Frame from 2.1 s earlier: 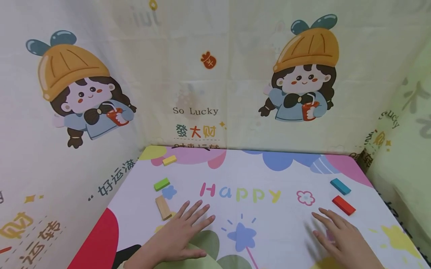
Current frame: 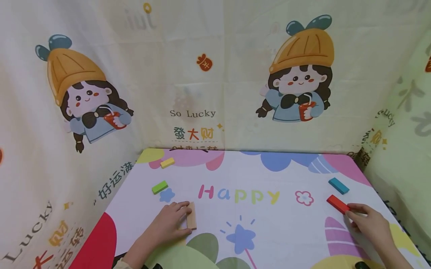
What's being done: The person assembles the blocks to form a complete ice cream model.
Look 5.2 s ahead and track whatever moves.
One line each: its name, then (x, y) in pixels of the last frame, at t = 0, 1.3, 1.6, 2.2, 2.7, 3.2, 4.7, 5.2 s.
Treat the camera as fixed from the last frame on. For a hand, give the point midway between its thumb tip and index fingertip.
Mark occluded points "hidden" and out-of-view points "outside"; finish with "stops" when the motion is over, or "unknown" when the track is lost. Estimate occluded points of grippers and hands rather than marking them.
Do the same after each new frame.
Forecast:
plain wooden block: (191, 216) (233, 230) (241, 232) (250, 235) stops
red block: (338, 204) (320, 202) (311, 201) (293, 201) (272, 200) (259, 200) (251, 203) (251, 211)
left hand: (190, 224) (232, 240) (240, 243) (249, 246) (250, 247) (251, 245) (238, 199) (237, 207)
right hand: (352, 213) (331, 208) (323, 206) (304, 205) (282, 204) (267, 203) (268, 200) (268, 207)

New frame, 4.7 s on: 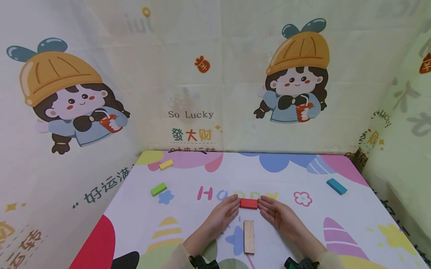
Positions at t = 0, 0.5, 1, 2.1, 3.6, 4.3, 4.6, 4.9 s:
red block: (249, 203) (248, 212) (248, 216) (248, 216) (246, 209) stops
left hand: (236, 200) (235, 208) (235, 213) (206, 208) (253, 243) (252, 243) (245, 238) (219, 217)
right hand: (266, 201) (266, 208) (265, 214) (248, 241) (252, 215) (252, 216) (248, 220) (245, 236)

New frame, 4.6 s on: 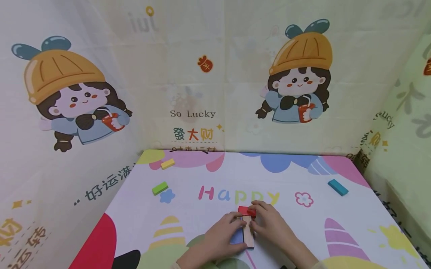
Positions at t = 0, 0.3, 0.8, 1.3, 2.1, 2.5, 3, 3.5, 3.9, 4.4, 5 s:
green block: (160, 188) (160, 188) (160, 188) (160, 188) (168, 188) (179, 187) (195, 187) (213, 188) (224, 191) (238, 194) (247, 195)
left hand: (247, 238) (220, 217) (170, 197) (155, 193) (163, 195) (173, 195) (190, 195) (208, 196) (219, 198) (232, 199) (240, 195)
right hand: (250, 220) (246, 236) stops

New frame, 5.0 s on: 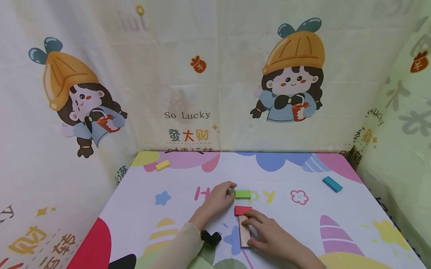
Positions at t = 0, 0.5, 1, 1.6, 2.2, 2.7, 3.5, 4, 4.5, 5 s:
green block: (242, 194) (243, 194) (243, 195) (243, 202) stops
left hand: (236, 194) (231, 193) (233, 196) (232, 205) (233, 207) (225, 204) (189, 186) (172, 172) (157, 167) (159, 170)
right hand: (244, 235) (261, 199) (259, 198) (260, 208) (259, 213) (252, 214) (241, 232) stops

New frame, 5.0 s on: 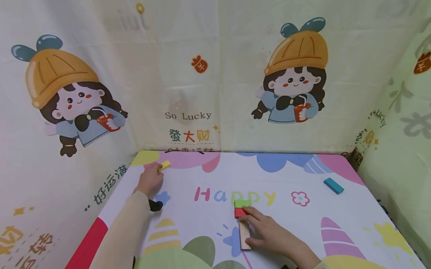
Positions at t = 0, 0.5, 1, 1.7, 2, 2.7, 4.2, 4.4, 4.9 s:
yellow block: (164, 165) (172, 167) (187, 171) (207, 177) (216, 180) (235, 186) (241, 188) (242, 189) (242, 194)
left hand: (159, 170) (167, 172) (182, 176) (203, 184) (211, 187) (230, 192) (228, 186) (230, 187) (231, 193)
right hand: (242, 234) (242, 234) (242, 234) (243, 235) (243, 235) (243, 236) (261, 183) (262, 185) (263, 190)

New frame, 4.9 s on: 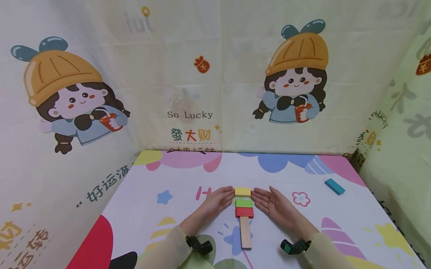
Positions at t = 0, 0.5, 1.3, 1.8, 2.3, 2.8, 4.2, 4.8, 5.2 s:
teal blue block: (334, 186) (334, 186) (334, 186) (333, 186) (333, 187) (332, 186) (283, 178) (267, 178) (257, 180)
left hand: (231, 191) (232, 197) (251, 227) (251, 233) stops
right hand: (263, 189) (264, 193) (281, 195) (334, 191) (346, 194) (344, 193) (292, 184) (276, 183) (266, 184)

